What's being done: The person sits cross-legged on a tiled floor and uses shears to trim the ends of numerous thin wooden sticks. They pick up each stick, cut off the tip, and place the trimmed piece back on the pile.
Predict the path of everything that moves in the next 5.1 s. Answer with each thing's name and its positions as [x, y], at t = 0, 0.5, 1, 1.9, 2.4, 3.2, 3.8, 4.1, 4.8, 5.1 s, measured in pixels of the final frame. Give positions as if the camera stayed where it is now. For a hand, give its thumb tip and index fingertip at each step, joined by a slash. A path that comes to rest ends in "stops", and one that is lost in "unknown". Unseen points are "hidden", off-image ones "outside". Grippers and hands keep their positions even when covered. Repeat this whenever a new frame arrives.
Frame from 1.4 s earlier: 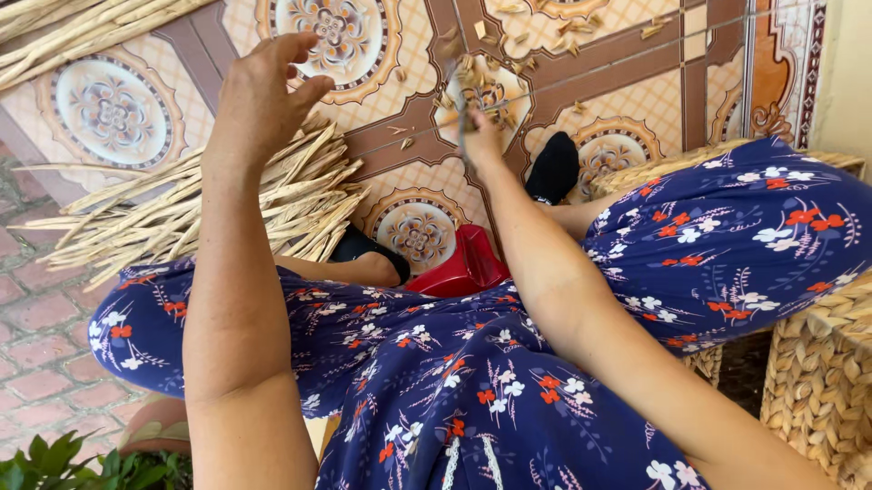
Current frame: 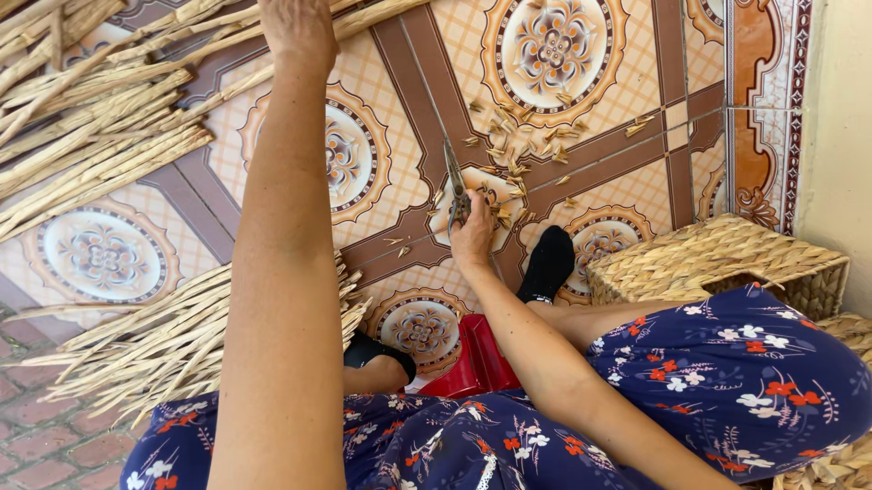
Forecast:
metal shears: [458, 195] [459, 196] [494, 191] [483, 206] [598, 258] [638, 459] [569, 438] [559, 463] [549, 446] [566, 414]
single dried stalk: hidden hidden hidden [297, 166] [348, 187] outside [522, 481] outside outside [516, 480]
right hand: [450, 199]/[465, 160] [452, 205]/[465, 167] [463, 194]/[484, 171] [451, 212]/[463, 183] [548, 284]/[580, 228] [547, 467]/[639, 457] [500, 488]/[569, 408] [491, 486]/[567, 464] [490, 475]/[551, 443] [504, 451]/[561, 396]

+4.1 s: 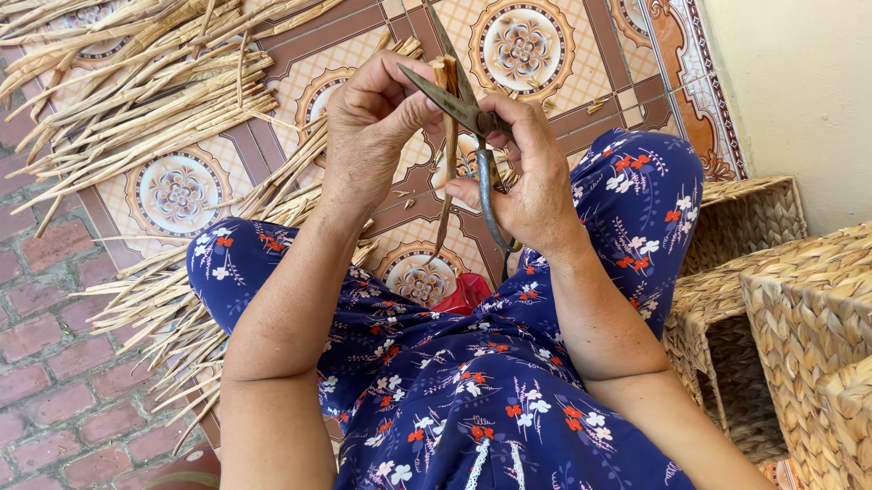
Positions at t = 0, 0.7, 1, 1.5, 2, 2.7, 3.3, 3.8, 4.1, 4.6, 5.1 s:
metal shears: [481, 128] [479, 134] [496, 136] [503, 133] [582, 113] [567, 100] [570, 91] [581, 103] [553, 100] [639, 79] [504, 133]
single dried stalk: [450, 157] [440, 166] [459, 177] [465, 167] hidden hidden hidden hidden hidden hidden hidden
single dried stalk: hidden hidden hidden hidden hidden hidden [391, 92] [383, 106] [391, 103] [562, 67] [492, 123]
left hand: [436, 95]/[428, 87] [435, 98]/[425, 91] [465, 118]/[463, 103] [472, 112]/[469, 98] [261, 125]/[252, 122] [359, 140]/[352, 118] [374, 117]/[368, 108] [381, 163]/[364, 132] [391, 162]/[373, 134] [508, 137]/[517, 111] [452, 90]/[453, 63]
right hand: [442, 191]/[480, 106] [443, 191]/[477, 122] [457, 186]/[491, 120] [466, 166]/[496, 115] [546, 133]/[559, 112] [569, 114]/[547, 100] [546, 110]/[548, 90] [552, 128]/[553, 107] [528, 121]/[530, 101] [584, 90]/[609, 71] [463, 151]/[487, 110]

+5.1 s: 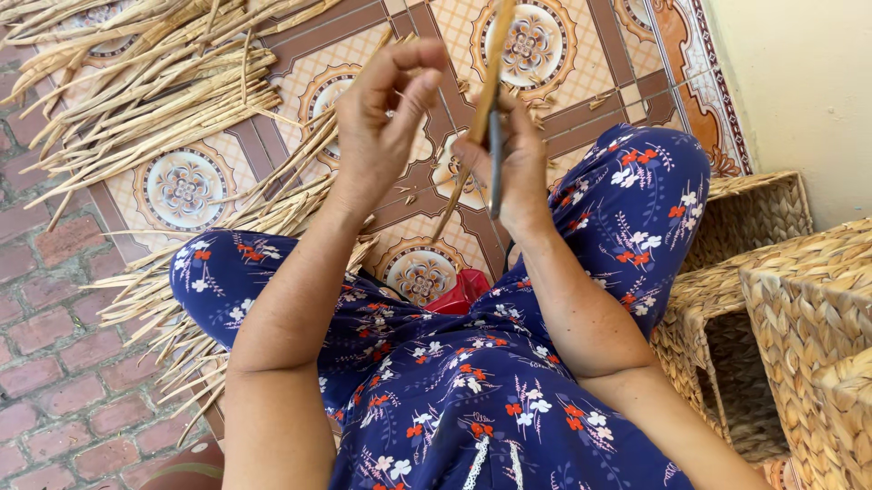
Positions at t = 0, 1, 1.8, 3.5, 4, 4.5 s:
metal shears: [495, 125] [499, 109] [490, 131] [499, 137] [587, 108] [596, 103]
single dried stalk: [482, 116] [429, 134] [462, 172] [448, 166] hidden hidden
left hand: [437, 80]/[439, 53] [421, 67]/[419, 45] [465, 112]/[465, 102] [449, 99]/[449, 93] [200, 108]/[195, 140] unknown
right hand: [453, 143]/[477, 102] [458, 154]/[491, 93] [445, 187]/[493, 110] [461, 172]/[491, 118] [552, 136]/[562, 108] [571, 137]/[572, 109]

